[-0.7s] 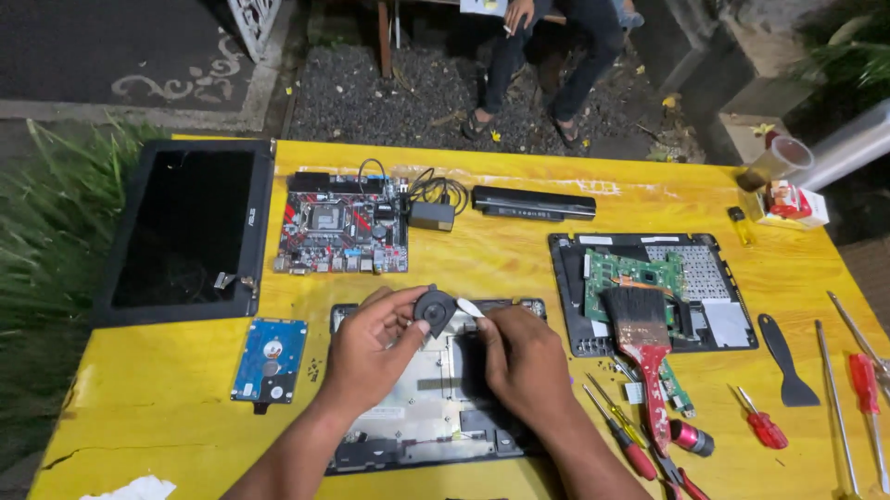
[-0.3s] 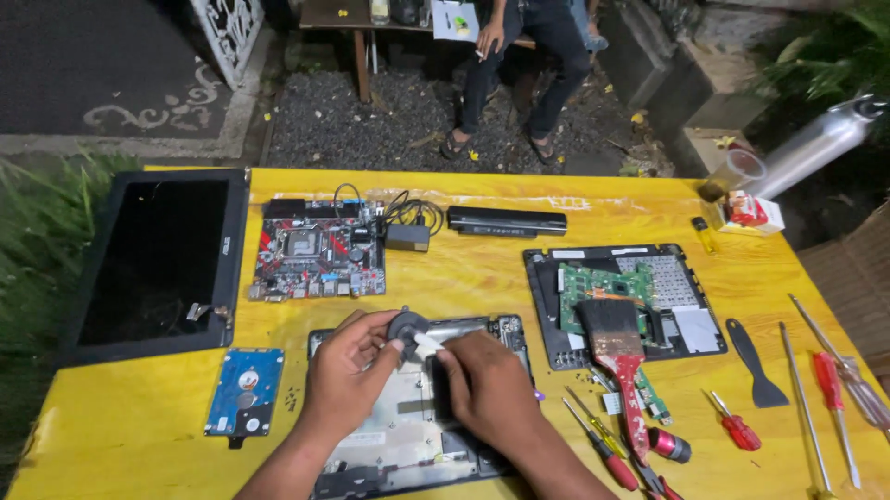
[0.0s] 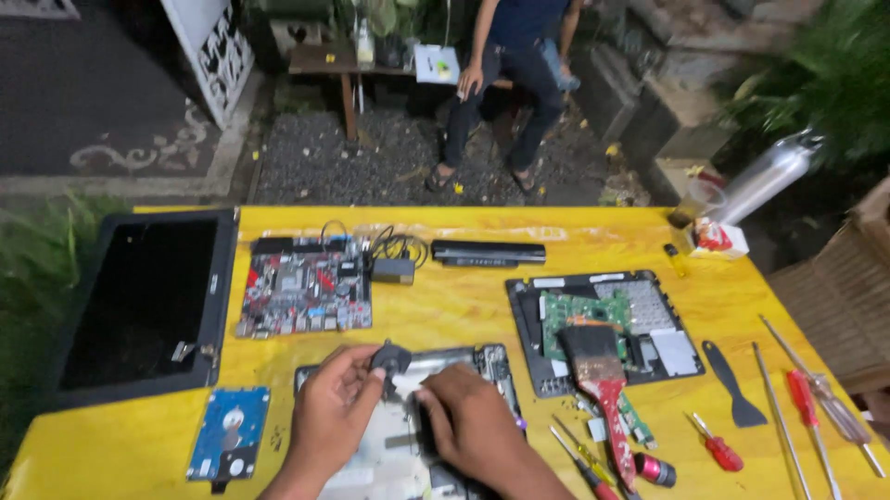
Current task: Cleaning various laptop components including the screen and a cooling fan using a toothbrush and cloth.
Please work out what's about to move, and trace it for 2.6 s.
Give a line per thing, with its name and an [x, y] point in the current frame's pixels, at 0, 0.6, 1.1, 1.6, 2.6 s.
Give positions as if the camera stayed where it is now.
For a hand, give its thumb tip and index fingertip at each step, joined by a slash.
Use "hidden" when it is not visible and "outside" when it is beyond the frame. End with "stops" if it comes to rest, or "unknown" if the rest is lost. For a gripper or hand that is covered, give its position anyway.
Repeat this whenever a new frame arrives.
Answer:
white and purple toothbrush: [412, 387] [429, 369] [424, 371] [427, 369] [416, 384]
left hand: [380, 373]/[383, 351] [390, 386]/[399, 364] [391, 386]/[394, 362] [390, 377]/[391, 353] [395, 390]/[395, 353]
right hand: [421, 391]/[422, 400] [440, 378]/[436, 382] [433, 380]/[433, 388] [438, 376]/[438, 382] [424, 391]/[437, 390]

